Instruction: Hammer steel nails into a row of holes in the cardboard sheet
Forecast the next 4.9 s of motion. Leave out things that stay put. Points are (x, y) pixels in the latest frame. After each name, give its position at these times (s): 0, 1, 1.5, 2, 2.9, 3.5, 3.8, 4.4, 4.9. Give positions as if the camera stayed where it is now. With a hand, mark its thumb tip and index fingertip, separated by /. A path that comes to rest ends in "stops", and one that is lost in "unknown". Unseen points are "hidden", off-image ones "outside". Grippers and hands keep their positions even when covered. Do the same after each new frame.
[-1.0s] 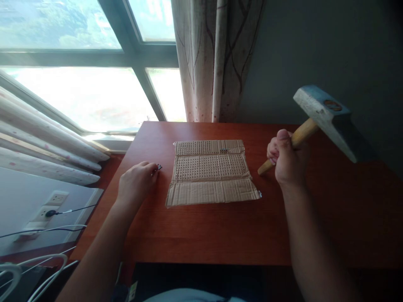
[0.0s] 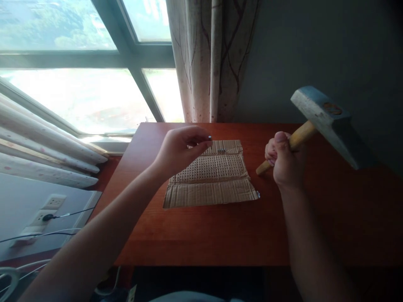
hammer with wooden handle: (309, 128) (315, 131) (316, 131) (293, 129) (238, 136) (237, 138) (237, 136) (236, 143) (234, 142)
steel nail: (207, 138) (215, 145) (215, 146) (217, 146) (217, 147) (217, 147) (217, 147) (217, 149) (218, 151)
left hand: (210, 144)/(210, 142) (213, 146)/(215, 146) (214, 147)/(215, 147) (213, 148)/(215, 149) (214, 147)/(218, 148) (214, 147)/(217, 148) (214, 148)/(217, 149) (213, 153)/(218, 150) (213, 158)/(215, 152)
right hand: (279, 132)/(281, 155) (281, 133)/(282, 157) (283, 134)/(284, 157) (269, 136)/(275, 157) (243, 147)/(260, 158) (243, 146)/(260, 158) (242, 146)/(258, 157) (241, 151)/(254, 161) (239, 150)/(252, 160)

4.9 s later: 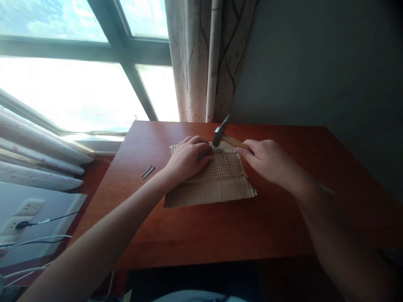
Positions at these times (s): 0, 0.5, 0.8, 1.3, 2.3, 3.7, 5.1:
hammer with wooden handle: (232, 142) (232, 144) (235, 139) (236, 139) (304, 127) (317, 127) (318, 129)
steel nail: (147, 171) (147, 171) (147, 171) (147, 171) (147, 171) (151, 169) (209, 143)
left hand: (211, 157)/(213, 151) (212, 157)/(213, 151) (212, 157)/(213, 151) (211, 157)/(213, 151) (211, 156)/(212, 150) (152, 172)/(150, 173) (208, 149)/(208, 147)
right hand: (237, 149)/(250, 159) (236, 151)/(247, 160) (239, 148)/(252, 158) (239, 148)/(252, 158) (275, 126)/(269, 145) (281, 130)/(280, 149) (281, 131)/(279, 149)

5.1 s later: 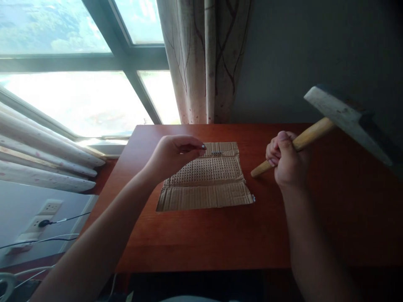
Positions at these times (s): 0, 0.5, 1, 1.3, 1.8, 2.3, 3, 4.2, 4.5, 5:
hammer with wooden handle: (322, 128) (325, 128) (323, 128) (324, 128) (324, 128) (325, 127) (274, 129) (231, 135) (232, 137) (233, 138)
steel nail: (202, 147) (208, 146) (209, 146) (209, 147) (209, 147) (210, 148) stops
left hand: (203, 153)/(203, 150) (208, 148)/(208, 149) (209, 149)/(209, 149) (209, 148)/(209, 150) (208, 148)/(209, 150) (208, 149)/(209, 150) stops
right hand: (280, 132)/(279, 151) (283, 131)/(282, 151) (282, 131)/(281, 152) (283, 131)/(281, 153) (282, 131)/(281, 152) (282, 132)/(281, 153) (258, 137)/(263, 150) (237, 147)/(253, 155) (237, 148)/(255, 156) (237, 150)/(252, 158)

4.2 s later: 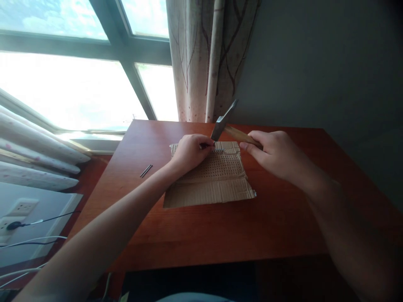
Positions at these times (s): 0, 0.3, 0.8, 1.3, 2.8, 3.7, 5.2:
hammer with wooden handle: (236, 133) (236, 136) (237, 136) (239, 137) (231, 142) (303, 129) (297, 133)
left hand: (210, 147)/(214, 148) (210, 148)/(214, 149) (210, 149)/(214, 149) (210, 165)/(210, 154) (210, 163)/(213, 158) (209, 164)/(211, 159) (150, 168)/(150, 170)
right hand: (242, 145)/(257, 153) (241, 146)/(257, 154) (240, 148)/(255, 156) (244, 148)/(258, 157) (236, 151)/(246, 158) (272, 127)/(270, 148) (271, 132)/(271, 155)

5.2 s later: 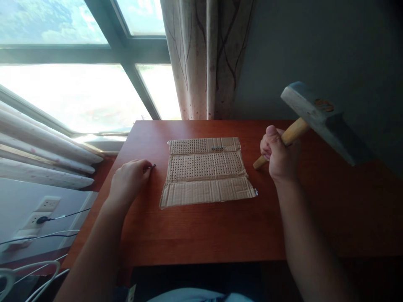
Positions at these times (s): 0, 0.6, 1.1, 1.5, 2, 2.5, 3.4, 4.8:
hammer with wooden handle: (300, 127) (309, 127) (301, 130) (315, 131) (311, 133) (308, 133) (233, 132) (228, 134)
steel nail: (150, 167) (148, 158) (198, 138) (209, 142) (210, 142) (211, 144) (208, 145) (207, 146)
left hand: (152, 167)/(152, 169) (150, 159)/(150, 158) (199, 144)/(199, 143) (207, 144)/(208, 143) (208, 144)/(208, 144) (207, 146)/(209, 146) stops
right hand: (271, 127)/(273, 152) (276, 126)/(279, 152) (270, 129)/(274, 155) (278, 129)/(281, 155) (274, 131)/(278, 156) (272, 131)/(276, 157) (235, 142)/(250, 156) (235, 142)/(255, 154)

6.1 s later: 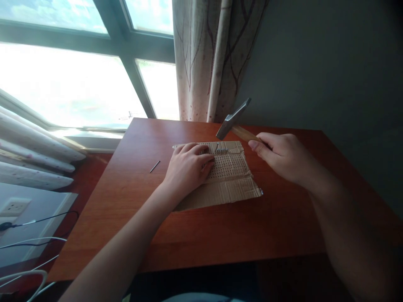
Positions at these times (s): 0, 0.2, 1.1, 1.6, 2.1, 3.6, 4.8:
hammer with wooden handle: (244, 133) (244, 134) (235, 143) (236, 143) (287, 134) (283, 115) (278, 121)
steel nail: (155, 166) (155, 166) (155, 166) (155, 166) (155, 166) (159, 161) (216, 143)
left hand: (213, 162)/(215, 160) (214, 162)/(215, 160) (213, 162)/(215, 161) (213, 162)/(215, 160) (213, 162)/(215, 160) (157, 162)/(157, 161) (212, 144)/(214, 144)
right hand: (250, 143)/(269, 156) (250, 144)/(268, 157) (243, 150)/(256, 161) (240, 151)/(251, 161) (269, 132)/(272, 145) (270, 123)/(265, 137) (265, 129)/(263, 141)

